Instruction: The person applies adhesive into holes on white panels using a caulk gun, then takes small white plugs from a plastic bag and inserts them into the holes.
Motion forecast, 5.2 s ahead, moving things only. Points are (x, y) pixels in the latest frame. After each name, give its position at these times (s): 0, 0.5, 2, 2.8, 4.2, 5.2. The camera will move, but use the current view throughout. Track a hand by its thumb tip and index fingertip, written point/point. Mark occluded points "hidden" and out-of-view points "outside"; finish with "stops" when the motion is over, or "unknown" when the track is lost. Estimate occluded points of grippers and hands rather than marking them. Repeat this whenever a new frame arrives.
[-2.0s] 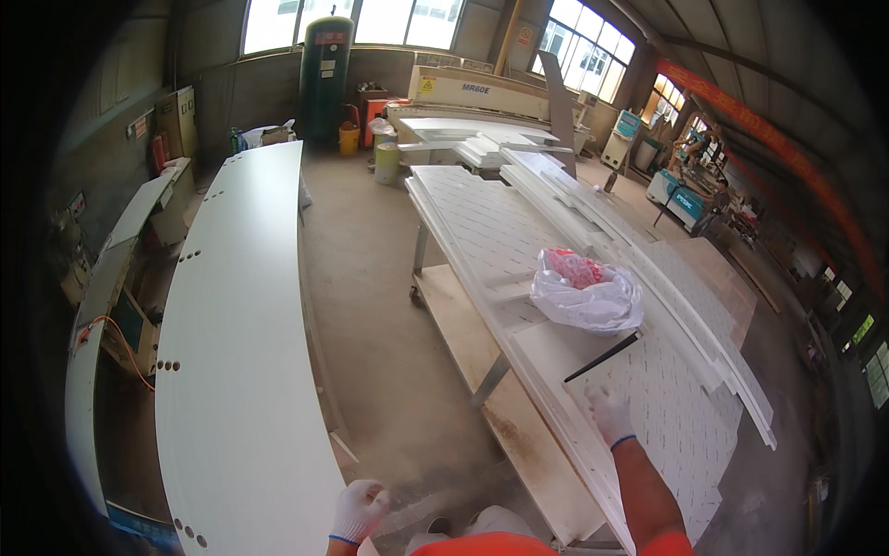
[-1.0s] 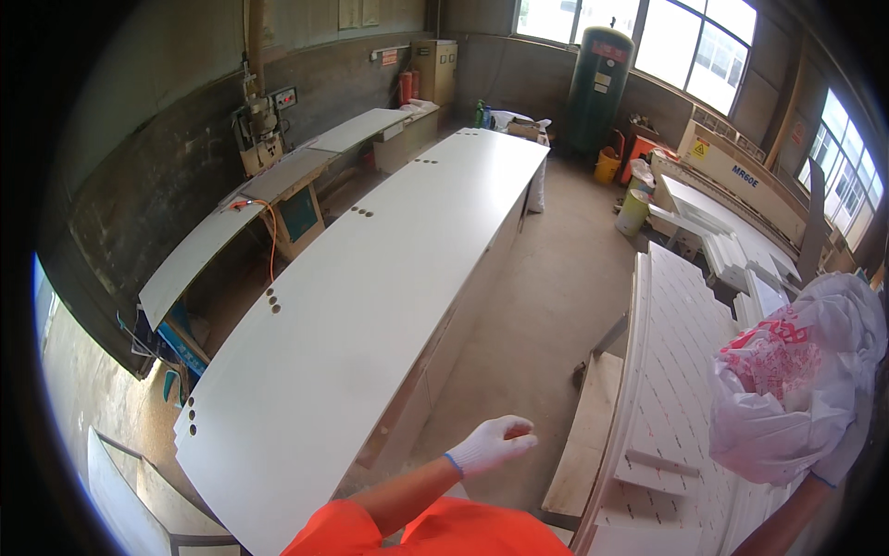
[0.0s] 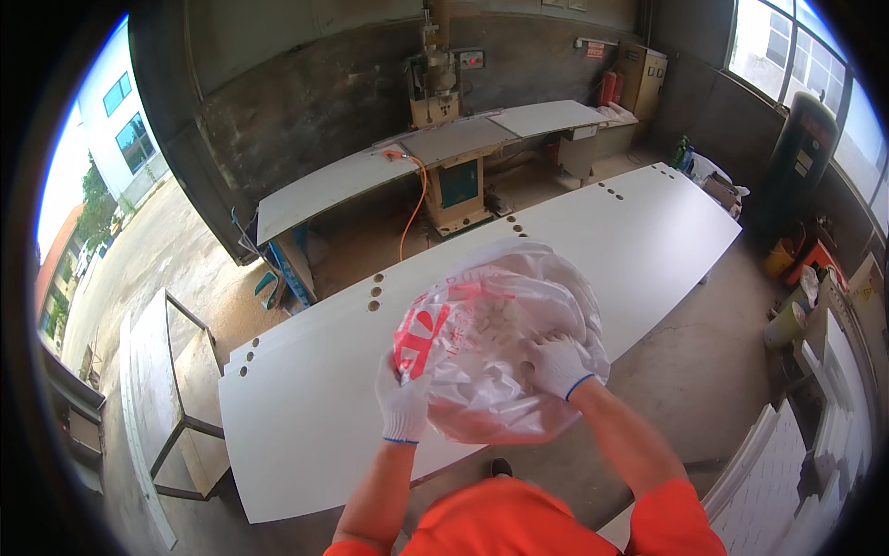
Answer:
white plastic bag with red print: (500, 341) (497, 349) (277, 436) (186, 344) (257, 278) (255, 279)
left hand: (422, 365)/(407, 344) (430, 390)/(410, 379) (223, 461)/(195, 414) (159, 338)/(164, 328) (251, 241)/(258, 241) (251, 244)/(258, 243)
right hand: (530, 364)/(527, 346) (481, 355)/(486, 351) (307, 409)/(312, 392) (203, 340)/(208, 336) (263, 352)/(266, 352) (249, 345)/(249, 344)

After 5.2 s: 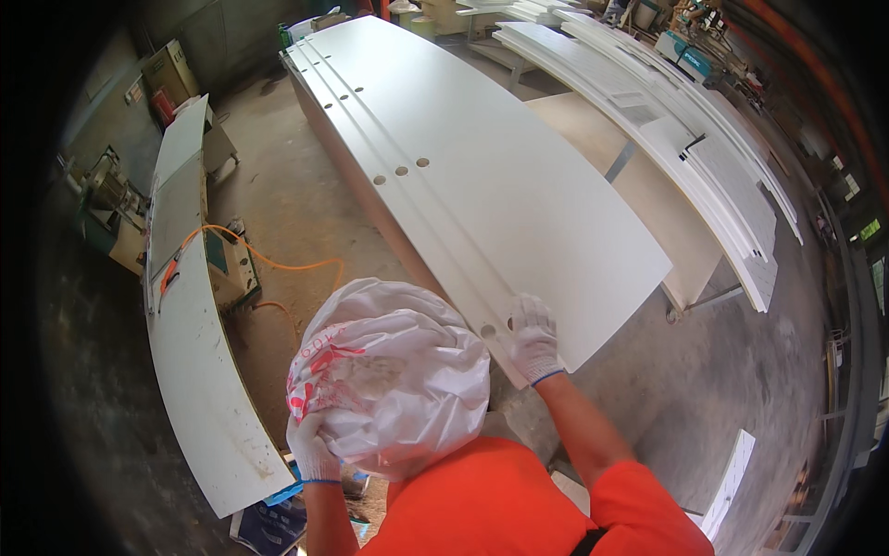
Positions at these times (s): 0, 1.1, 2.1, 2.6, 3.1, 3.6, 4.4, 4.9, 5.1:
white plastic bag with red print: (389, 378) (391, 370) (380, 384) (454, 368) (408, 365) (404, 357) (347, 365) (320, 341) (303, 310)
left hand: (317, 416)/(312, 399) (318, 412)/(313, 391) (316, 432)/(301, 393) (377, 424)/(367, 374) (314, 411)/(312, 377) (310, 405)/(306, 373) (265, 414)/(260, 389) (243, 378)/(243, 351) (229, 346)/(230, 318)
right hand: (510, 326)/(516, 303) (531, 364)/(539, 355) (369, 380)/(366, 377) (402, 371)/(400, 367) (460, 378)/(449, 368) (550, 324)/(549, 317) (546, 339)/(553, 309) (541, 329)/(550, 308) (521, 313)/(524, 297)

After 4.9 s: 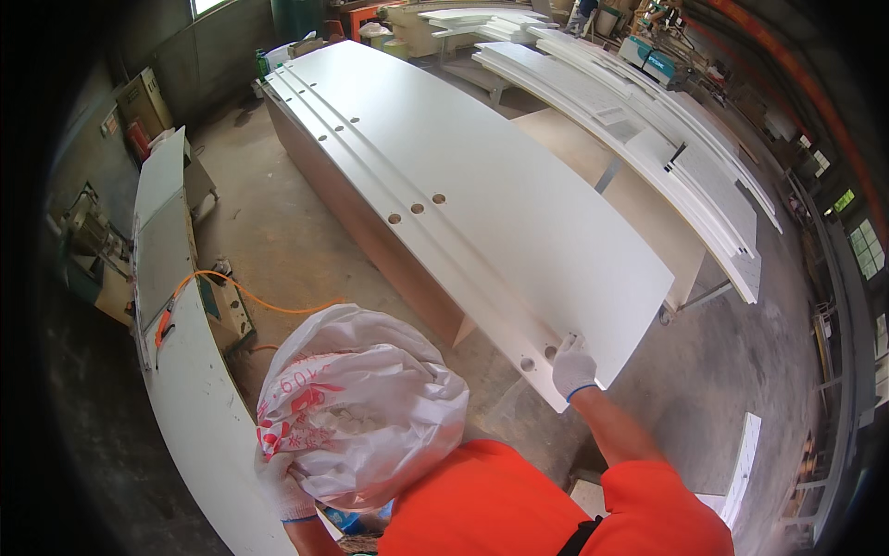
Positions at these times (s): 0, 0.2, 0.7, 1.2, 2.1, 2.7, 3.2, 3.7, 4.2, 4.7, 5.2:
white plastic bag with red print: (361, 406) (338, 376) (286, 269) (291, 220) (275, 162) (282, 187) (288, 190) (290, 190) (290, 195) (286, 200) (283, 200)
left hand: (285, 457)/(277, 426) (263, 425)/(255, 393) (218, 305)/(215, 287) (222, 219)/(231, 206) (232, 168)/(247, 156) (233, 180)/(248, 173) (239, 180)/(253, 174) (240, 182)/(254, 175) (238, 186)/(253, 179) (233, 191)/(249, 183) (232, 191)/(245, 185)
right hand: (565, 359)/(571, 338) (547, 347)/(547, 331) (440, 218)/(436, 202) (412, 215)/(441, 193) (280, 225)/(278, 226) (311, 211)/(320, 209) (417, 223)/(427, 215) (413, 231)/(425, 221) (407, 232)/(423, 222) (395, 239)/(415, 230) (391, 240)/(405, 231)

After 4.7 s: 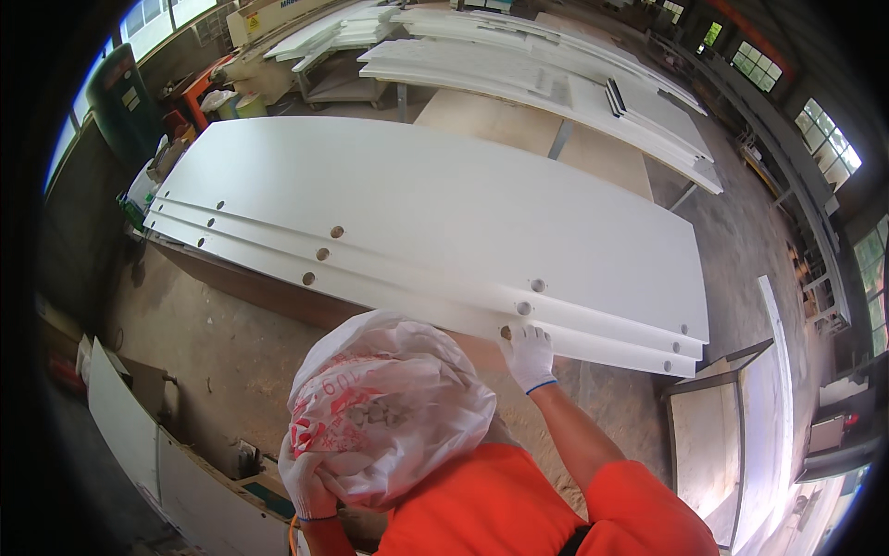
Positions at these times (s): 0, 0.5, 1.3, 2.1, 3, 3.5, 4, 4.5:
white plastic bag with red print: (390, 407) (382, 409) (377, 406) (375, 403) (306, 392) (252, 349) (223, 344) (219, 327)
left hand: (312, 454)/(308, 422) (308, 455)/(303, 426) (304, 452)/(299, 422) (303, 444)/(300, 413) (264, 442)/(259, 411) (218, 423)/(206, 400) (174, 414)/(162, 393) (162, 363)/(160, 345)
right hand: (503, 344)/(514, 321) (504, 348)/(512, 332) (518, 327)/(521, 332) (510, 333)/(526, 315) (342, 410)/(355, 409) (273, 412)/(272, 409) (308, 262)/(304, 270) (361, 242)/(364, 232)

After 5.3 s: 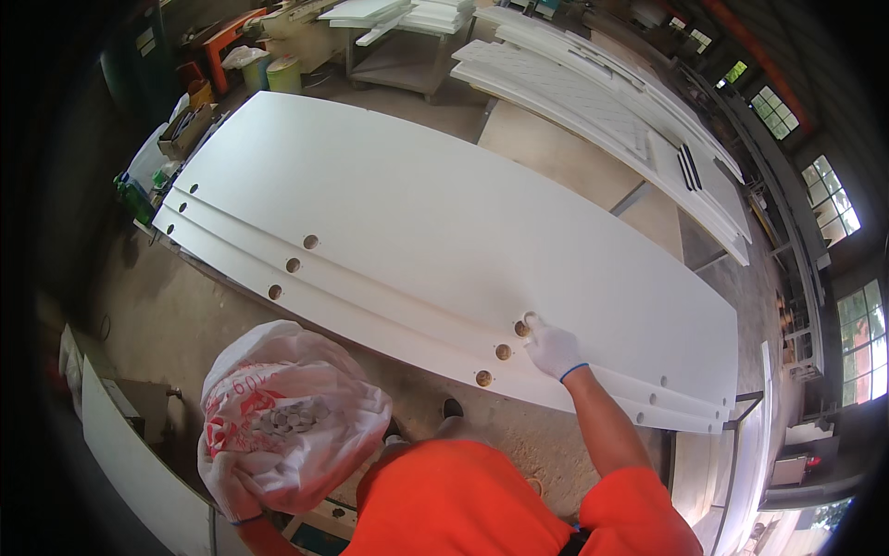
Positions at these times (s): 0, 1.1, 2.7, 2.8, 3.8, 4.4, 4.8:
left hand: (227, 453)/(217, 421) (236, 458)/(226, 425) (236, 448)/(231, 416) (236, 448)/(231, 415) (238, 437)/(231, 403) stops
right hand: (528, 340)/(529, 317) (521, 343)/(519, 328) (507, 345)/(512, 350) (507, 344)/(512, 350) (506, 355)/(516, 347) (482, 381)/(487, 371) (490, 376)/(491, 372)

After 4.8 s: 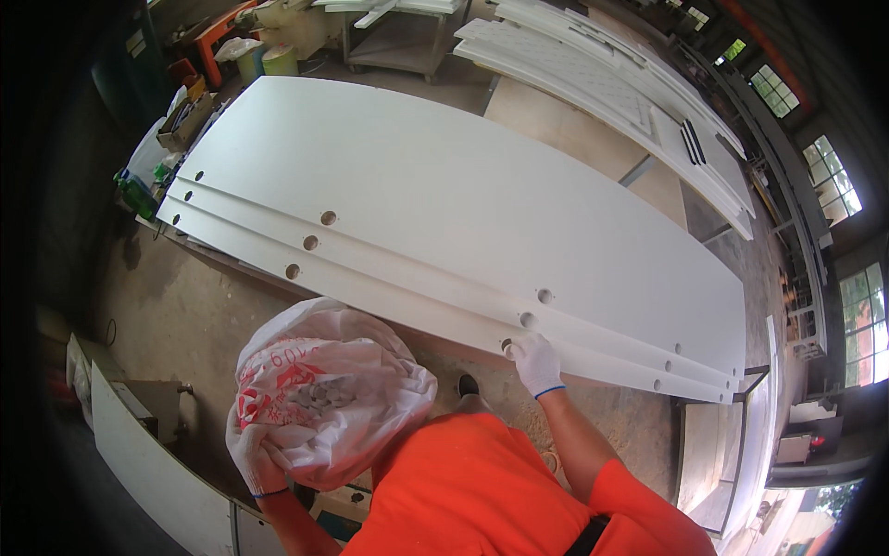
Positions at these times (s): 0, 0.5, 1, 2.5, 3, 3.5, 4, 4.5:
white plastic bag with red print: (331, 392) (328, 393) (286, 378) (170, 314) (173, 312) (177, 313) (165, 305) (165, 311)
small white plug: hidden hidden hidden (341, 231) (354, 221) (354, 226) (365, 226) (368, 231)
left hand: (257, 428)/(251, 394) (254, 432)/(249, 399) (233, 448)/(212, 396) (124, 344)/(126, 317) (127, 343)/(129, 319) (129, 342)/(131, 315) (124, 332)/(127, 306) (123, 341)/(123, 318)
right hand: (514, 346)/(514, 342) (512, 342)/(524, 342) (299, 401)/(292, 396) (331, 242)/(336, 243) (348, 222)/(362, 222) (349, 223)/(361, 222) (361, 223)/(377, 223) (363, 233)/(390, 227)

